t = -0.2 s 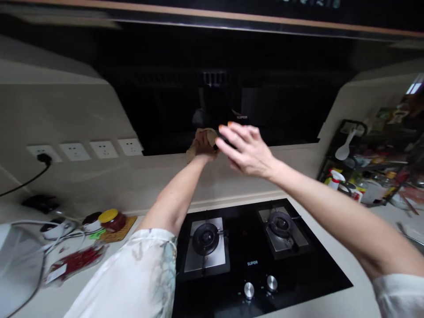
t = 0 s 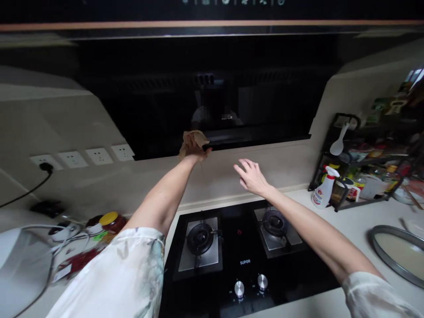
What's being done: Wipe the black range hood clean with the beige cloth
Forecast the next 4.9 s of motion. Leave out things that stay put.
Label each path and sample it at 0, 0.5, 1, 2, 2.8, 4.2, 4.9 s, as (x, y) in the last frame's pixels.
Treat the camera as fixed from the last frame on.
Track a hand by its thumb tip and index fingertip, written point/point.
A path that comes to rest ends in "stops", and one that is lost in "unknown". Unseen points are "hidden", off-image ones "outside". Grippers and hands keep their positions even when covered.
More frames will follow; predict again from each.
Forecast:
beige cloth: (193, 141) (205, 142) (203, 140) (276, 129) (307, 122) (315, 100) (266, 132)
left hand: (211, 149)/(198, 139) (220, 142)/(210, 137) (206, 137)/(205, 132) (212, 150)/(199, 137) (216, 152)/(201, 136) (217, 154)/(202, 136) (214, 153)/(200, 136)
right hand: (241, 177)/(233, 166) (223, 164)/(220, 150) (203, 147)/(206, 134) (269, 128)/(277, 122) (311, 119)/(309, 115) (304, 105)/(305, 96) (271, 142)/(261, 136)

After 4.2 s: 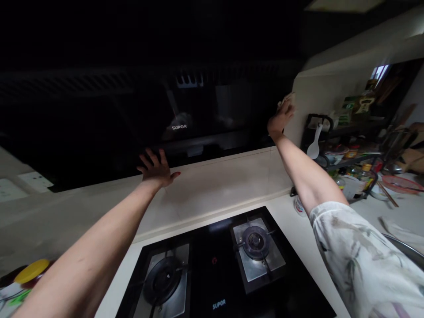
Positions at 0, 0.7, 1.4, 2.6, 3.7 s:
beige cloth: (287, 102) (240, 139) hidden (226, 148) (275, 140)
right hand: (276, 109)/(277, 99) (245, 150)/(234, 145) unknown

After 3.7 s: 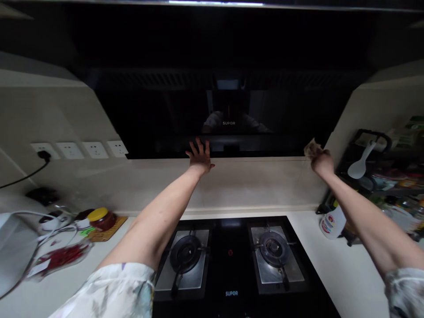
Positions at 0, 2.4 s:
beige cloth: (312, 149) (212, 150)
left hand: (213, 165)/(206, 141) (221, 159)/(219, 145)
right hand: (312, 157)/(312, 149) (210, 128)/(209, 127)

